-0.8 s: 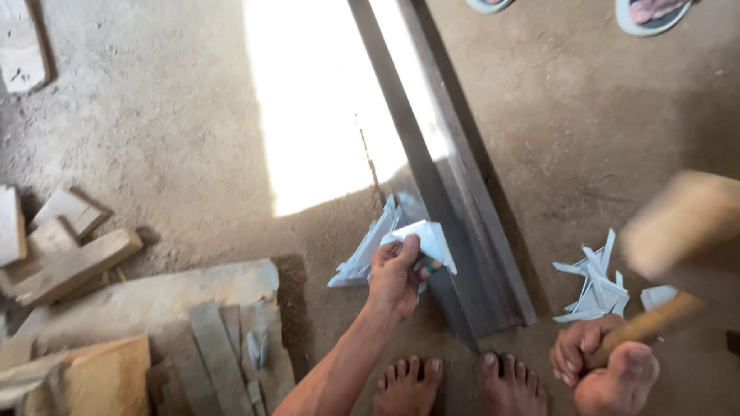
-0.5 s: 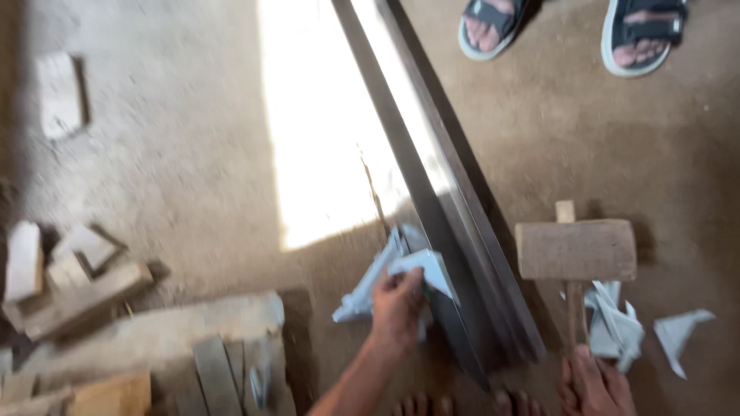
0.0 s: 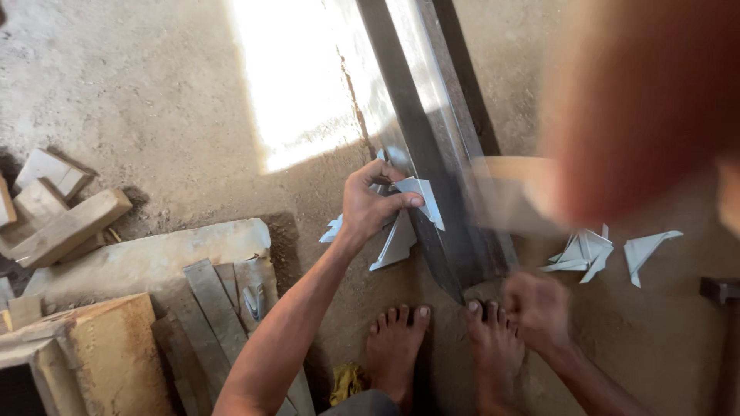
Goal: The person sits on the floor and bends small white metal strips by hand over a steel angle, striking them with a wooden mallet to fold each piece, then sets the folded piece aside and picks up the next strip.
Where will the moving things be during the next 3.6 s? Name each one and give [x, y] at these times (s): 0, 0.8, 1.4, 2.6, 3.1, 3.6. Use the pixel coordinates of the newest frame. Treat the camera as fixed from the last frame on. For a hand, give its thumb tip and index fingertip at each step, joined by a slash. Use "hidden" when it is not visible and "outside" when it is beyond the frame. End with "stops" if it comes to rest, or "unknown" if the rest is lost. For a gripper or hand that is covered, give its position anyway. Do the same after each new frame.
wooden mallet: [515, 206] [569, 176] [537, 183] [549, 178] [519, 223] [509, 210]
white triangular metal piece: [422, 199] [415, 195] [471, 185] [475, 186] [597, 289] [597, 289]
white triangular metal piece: hidden hidden hidden hidden [376, 178] [389, 194]
left hand: [421, 199]/[404, 186] [425, 207]/[400, 187] [448, 216]/[460, 188] [455, 212]/[461, 193] [390, 204]/[380, 192] [386, 216]/[383, 190]
right hand: [570, 275]/[532, 291] [553, 262]/[534, 283] [549, 267]/[543, 259] [557, 260]/[554, 264] [531, 294]/[527, 298] [529, 291]/[521, 283]

